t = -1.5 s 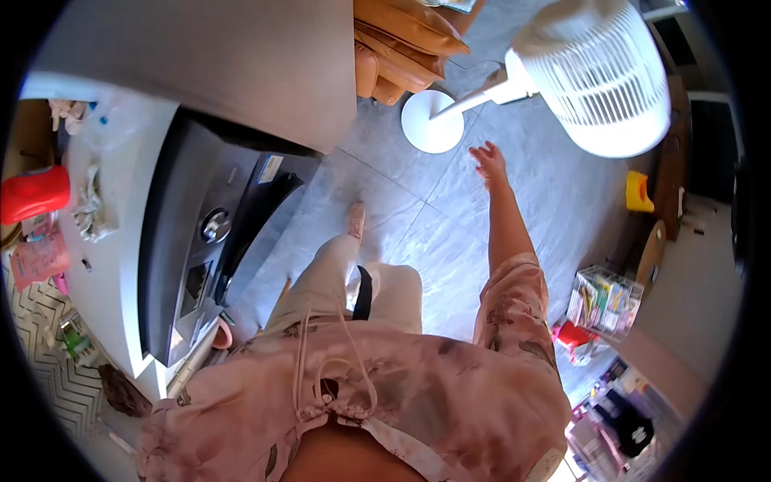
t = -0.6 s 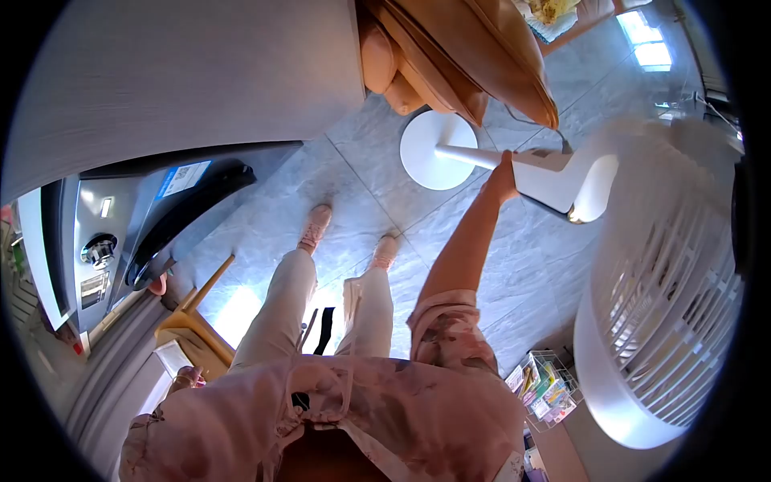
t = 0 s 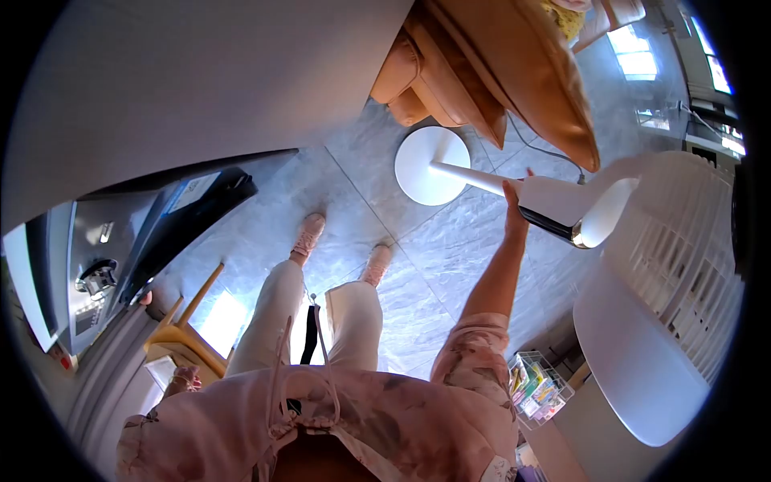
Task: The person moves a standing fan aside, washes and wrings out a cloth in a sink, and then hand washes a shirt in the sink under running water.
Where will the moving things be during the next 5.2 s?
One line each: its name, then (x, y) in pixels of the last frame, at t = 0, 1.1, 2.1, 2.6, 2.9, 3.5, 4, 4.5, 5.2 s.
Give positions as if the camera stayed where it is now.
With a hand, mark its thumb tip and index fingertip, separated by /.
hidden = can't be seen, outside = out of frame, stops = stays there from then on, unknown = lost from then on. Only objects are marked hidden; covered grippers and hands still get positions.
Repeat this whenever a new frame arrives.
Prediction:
white standing fan: (651, 271) (667, 285) (650, 278) (652, 290) (657, 310) (667, 327) stops
left hand: (197, 366)/(198, 374) (204, 348)/(204, 355) (217, 344)/(215, 347) (216, 341)/(214, 344) (220, 341)/(218, 343) (235, 385)/(239, 389) (224, 439)/(231, 439) (187, 419)/(193, 416) (114, 407)/(120, 405)
right hand: (506, 182)/(524, 176) (527, 180)/(533, 192) (518, 188)/(525, 189) (512, 191)/(525, 186) (511, 195)/(523, 188) (444, 251)/(447, 251) (259, 371)/(255, 354) (67, 406)/(63, 401) unknown

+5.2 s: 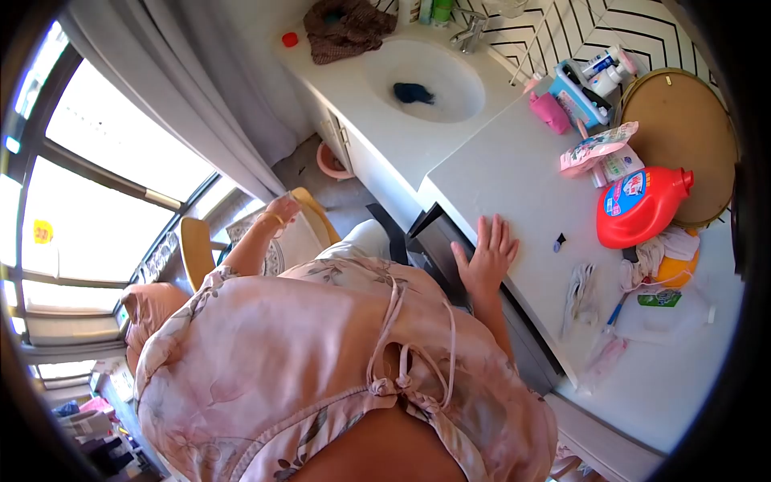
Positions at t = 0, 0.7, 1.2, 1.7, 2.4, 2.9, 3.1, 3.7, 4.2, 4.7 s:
blue cloth: (413, 93) (413, 93) (422, 92) (406, 81) (428, 90) (402, 76) (421, 85) (412, 75) (416, 70) (426, 97)
left hand: (302, 205)/(299, 209) (378, 73)/(377, 74) (414, 89)/(412, 80) (401, 69)/(410, 70) (412, 76)/(406, 72) (413, 60)/(422, 67) (419, 60)/(419, 63) (418, 62)/(424, 66) (414, 56)/(423, 67) (415, 71)/(411, 78)
right hand: (459, 244)/(486, 219) (466, 198)/(492, 204) (439, 75)/(452, 75) (418, 83)/(429, 79) (441, 95)/(455, 97) (415, 57)/(421, 63) (438, 76)/(445, 84) (419, 63)/(423, 71) (411, 64)/(412, 66) (445, 95)/(454, 101)

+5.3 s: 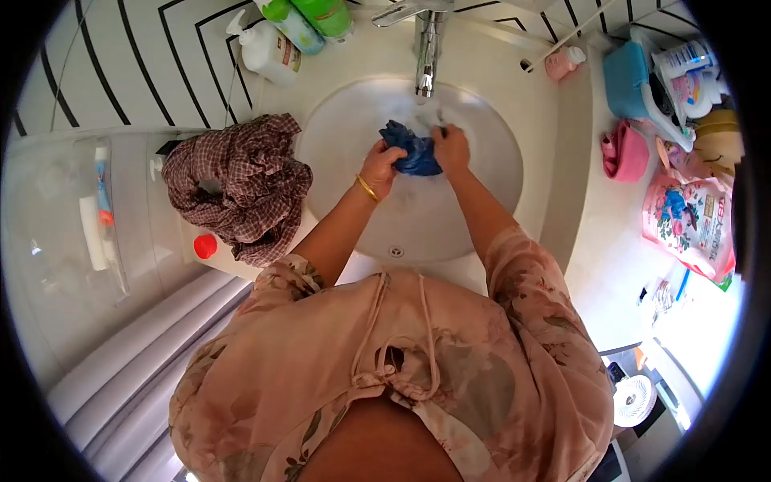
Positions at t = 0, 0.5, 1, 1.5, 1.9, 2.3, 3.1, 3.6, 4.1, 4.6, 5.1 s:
blue cloth: (412, 149) (395, 148) (392, 154) (414, 156) (376, 147) (411, 150) (398, 144) (407, 157) (375, 147) (402, 170) (394, 165)
left hand: (398, 150)/(399, 145) (374, 138)/(394, 142) (371, 137)/(382, 141) (383, 144)/(387, 142) (372, 135)/(395, 137) (375, 140)/(383, 141) (372, 138)/(387, 148) (390, 148)/(392, 147) (375, 142)/(393, 141) (409, 163)/(398, 136) (355, 146)/(378, 160)
right hand: (434, 129)/(441, 134) (371, 170)/(378, 168) (398, 163)/(407, 154) (432, 134)/(448, 130) (362, 170)/(371, 162) (442, 135)/(451, 131) (421, 139)/(427, 137) (433, 131)/(441, 128) (374, 152)/(388, 155) (420, 140)/(417, 134) (402, 157)/(405, 151)

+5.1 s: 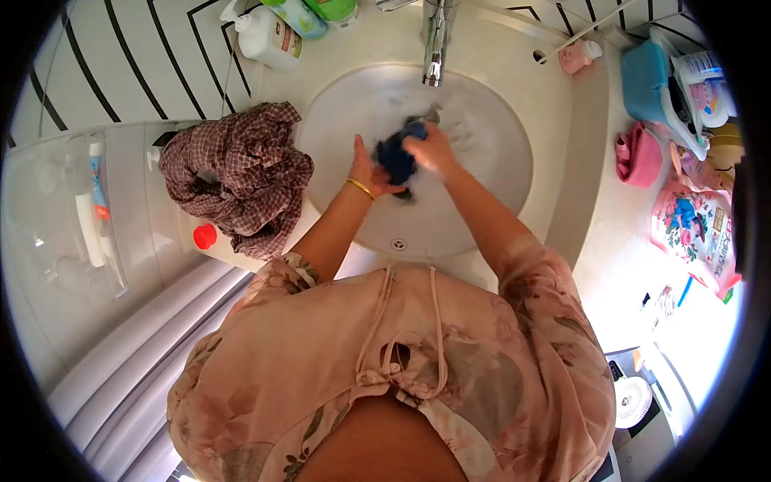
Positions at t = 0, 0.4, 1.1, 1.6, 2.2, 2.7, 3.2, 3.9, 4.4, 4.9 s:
blue cloth: (399, 154) (398, 149) (396, 146) (381, 147) (386, 138) (398, 140) (378, 143) (381, 133) (385, 142) (405, 157)
left hand: (358, 134)/(382, 148) (389, 137)/(393, 137) (374, 134)/(379, 129) (364, 136)/(389, 133) (359, 132)/(377, 136) (377, 139)/(379, 132) (373, 132)/(391, 128) (380, 136)/(397, 130) (363, 132)/(386, 136) (404, 161)/(409, 145)
right hand: (407, 147)/(411, 140) (412, 125)/(429, 122) (414, 119)/(424, 118) (372, 180)/(374, 158) (400, 152)/(409, 137) (431, 126)/(448, 114) (374, 154)/(388, 144) (370, 158)/(379, 150) (393, 151)/(399, 142) (426, 143)/(420, 137)

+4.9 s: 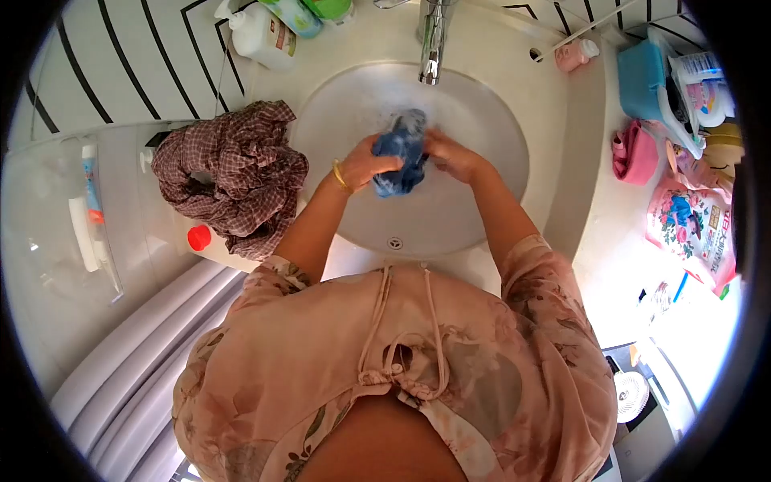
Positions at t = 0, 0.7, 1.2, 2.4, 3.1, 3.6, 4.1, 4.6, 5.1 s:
blue cloth: (401, 155) (382, 145) (403, 135) (378, 151) (377, 144) (383, 148) (412, 133) (380, 151) (373, 144)
left hand: (400, 160)/(405, 143) (358, 132)/(378, 135) (358, 124)/(359, 131) (371, 127)/(391, 129) (369, 131)/(389, 130) (359, 130)/(383, 134) (372, 131)/(373, 133) (373, 134)/(386, 133) (360, 122)/(384, 126)
right hand: (422, 141)/(415, 135) (386, 162)/(390, 142) (434, 126)/(448, 112) (381, 144)/(389, 145) (365, 166)/(373, 158) (385, 154)/(386, 139) (440, 123)/(454, 112) (384, 143)/(400, 143) (378, 152)/(377, 144)

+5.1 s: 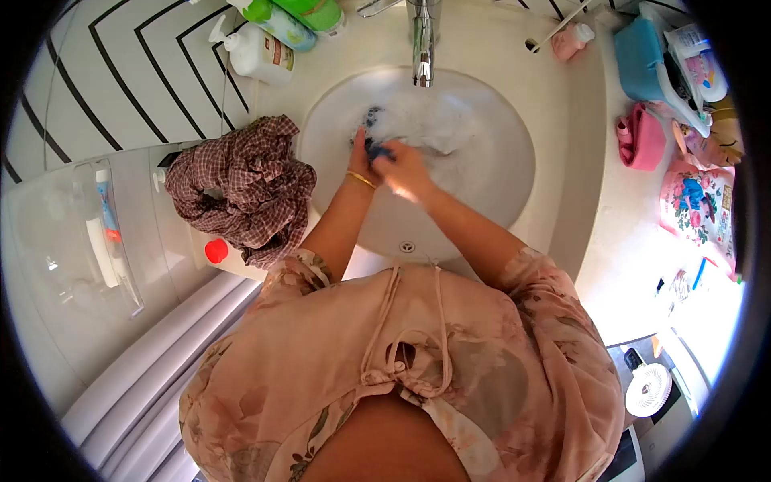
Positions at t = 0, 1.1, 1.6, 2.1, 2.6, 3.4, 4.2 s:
blue cloth: (377, 149) (412, 151) (380, 158) (420, 156) (415, 170) (405, 168) (436, 220)
left hand: (363, 129)/(388, 130) (391, 146)/(398, 142) (379, 140)/(397, 137) (412, 158)/(386, 123) (387, 178)/(385, 159) (393, 201)/(396, 181) (405, 257)/(393, 213)
right hand: (381, 157)/(381, 149) (437, 127)/(447, 120) (378, 163)/(383, 160) (443, 131)/(453, 114) (436, 171)/(445, 152) (465, 251)/(473, 229) (467, 219)/(466, 185)

